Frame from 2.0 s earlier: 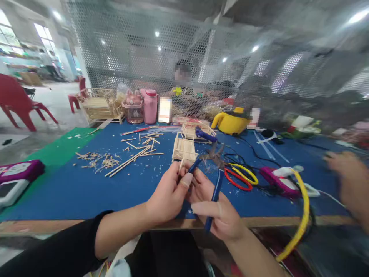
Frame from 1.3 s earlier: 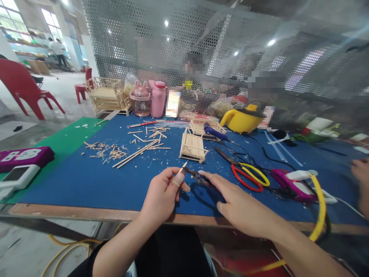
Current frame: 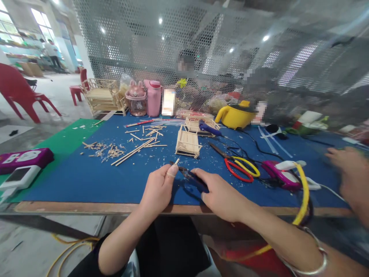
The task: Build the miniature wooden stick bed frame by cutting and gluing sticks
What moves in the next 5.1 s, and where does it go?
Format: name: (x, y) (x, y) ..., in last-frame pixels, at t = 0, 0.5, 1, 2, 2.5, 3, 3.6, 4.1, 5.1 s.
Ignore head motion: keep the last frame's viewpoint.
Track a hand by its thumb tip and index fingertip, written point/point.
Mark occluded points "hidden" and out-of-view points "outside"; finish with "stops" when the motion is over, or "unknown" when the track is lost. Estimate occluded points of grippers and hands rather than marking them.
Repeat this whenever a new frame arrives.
blue-handled cutting pliers: (192, 178) (194, 171) (202, 179) (213, 177) stops
red and yellow handled scissors: (234, 164) (234, 164) (234, 164) (244, 158) (212, 193) (206, 194) (232, 167) (228, 166) (218, 164)
short wooden stick piece: (176, 162) (178, 156) (179, 151) (175, 166) (179, 168) (179, 172) (185, 171) (187, 153) (187, 140)
left hand: (177, 166)/(171, 183) (160, 151)/(158, 149) (179, 150)/(180, 156) (175, 165)/(179, 175) (179, 170)/(182, 173) (178, 173)/(182, 174) (183, 171)/(187, 178) (187, 155)/(190, 162) (182, 146)/(190, 127)
right hand: (204, 191)/(186, 176) (216, 184)/(202, 165) (212, 188)/(211, 168) (248, 162)/(243, 151) (196, 192)/(197, 191) (191, 195)/(192, 191) (231, 156)/(231, 153) (190, 153)/(189, 155) (189, 140)/(189, 143)

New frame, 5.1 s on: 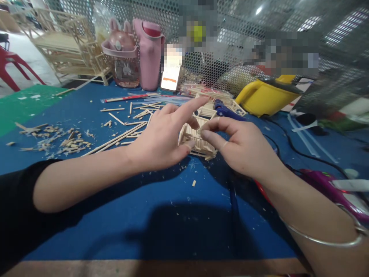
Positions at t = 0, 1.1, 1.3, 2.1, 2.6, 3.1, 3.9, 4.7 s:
short wooden stick piece: (199, 132) (193, 144) (194, 144) (195, 144) (195, 145) (198, 135) (203, 135) (203, 205)
left hand: (188, 143)/(209, 107) (189, 148)/(180, 111) (190, 148)/(180, 112) (191, 146)/(184, 117) (191, 148)/(184, 119) (184, 152)/(185, 118) (194, 148)/(184, 116) (212, 222)/(206, 219)
right hand: (202, 132)/(200, 136) (199, 143)/(197, 142) (199, 143)/(197, 143) (200, 144)/(201, 118) (200, 144)/(203, 116) (198, 132)/(199, 118) (203, 133)/(209, 117) (281, 197)/(267, 180)

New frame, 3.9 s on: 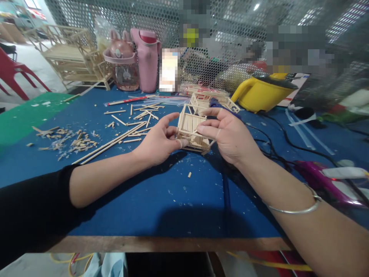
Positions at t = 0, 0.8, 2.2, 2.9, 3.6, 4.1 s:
blue-handled cutting pliers: (225, 181) (225, 181) (225, 181) (240, 181) (293, 190) (234, 206)
red and yellow handled scissors: (256, 178) (256, 178) (320, 201) hidden hidden hidden
short wooden stick piece: (196, 131) (193, 188) (183, 193) (182, 194) outside (203, 221)
left hand: (188, 143)/(180, 115) (199, 199)/(198, 201) (184, 198)/(187, 209) (180, 200)/(183, 210) outside (200, 233)/(200, 256)
right hand: (196, 129)/(201, 114) (254, 175)/(246, 164) (271, 189)/(265, 161) (239, 208)/(265, 235) unknown

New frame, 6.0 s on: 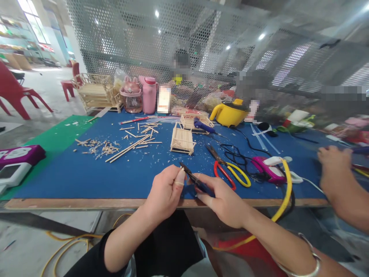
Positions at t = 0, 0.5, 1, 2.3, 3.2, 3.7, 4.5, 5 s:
blue-handled cutting pliers: (195, 180) (202, 172) (207, 166) stops
red and yellow handled scissors: (227, 168) (227, 168) (226, 160) (199, 175) (200, 179) (205, 186) (213, 172) (229, 161)
short wooden stick piece: (182, 169) (176, 166) (180, 168) (183, 159) (185, 166) (183, 172) (178, 169) (182, 164)
left hand: (183, 172)/(185, 184) (177, 167)/(180, 180) (181, 170)/(182, 185) (182, 160)/(185, 175) (184, 169)/(190, 180) (183, 173)/(183, 188) (179, 168)/(180, 181) (185, 165)/(184, 178)

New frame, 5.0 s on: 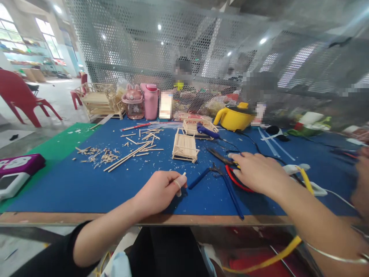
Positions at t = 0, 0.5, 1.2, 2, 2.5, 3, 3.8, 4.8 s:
short wooden stick piece: (184, 175) (188, 144) (184, 146) (183, 151) stops
left hand: (186, 176)/(186, 191) (176, 141)/(175, 138) (181, 153)/(172, 132) (181, 152)/(173, 133) (180, 151)/(175, 134) (180, 150)/(177, 135) (177, 153)/(176, 135) (170, 154)/(169, 137)
right hand: (230, 167)/(225, 158) (190, 145)/(188, 146) (186, 143)/(185, 148) (186, 149)/(184, 149) (186, 149)/(185, 150) (187, 150)/(183, 138) (187, 149)/(185, 132) (186, 151)/(186, 134)

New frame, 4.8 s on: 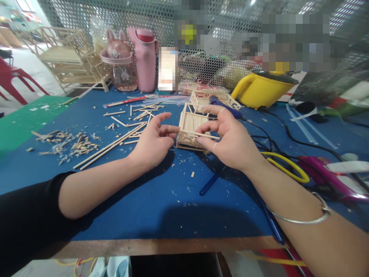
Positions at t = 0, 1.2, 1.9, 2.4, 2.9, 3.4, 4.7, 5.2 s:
red and yellow handled scissors: (277, 165) (277, 165) (282, 171) (252, 226) (235, 234) (239, 216) (243, 231) (264, 263)
short wooden stick piece: (196, 138) (198, 153) (219, 152) (224, 162) (220, 165) (224, 167) (222, 172) (228, 178)
left hand: (173, 143)/(171, 115) (199, 152)/(201, 168) (230, 155)/(223, 160) (227, 166)/(221, 188) (215, 169)/(204, 193) (221, 175)/(207, 189) (217, 182)/(198, 192) (225, 187)/(209, 203)
right hand: (198, 138)/(199, 110) (273, 138)/(274, 137) (296, 178)/(287, 154) (224, 248)/(214, 181) unknown

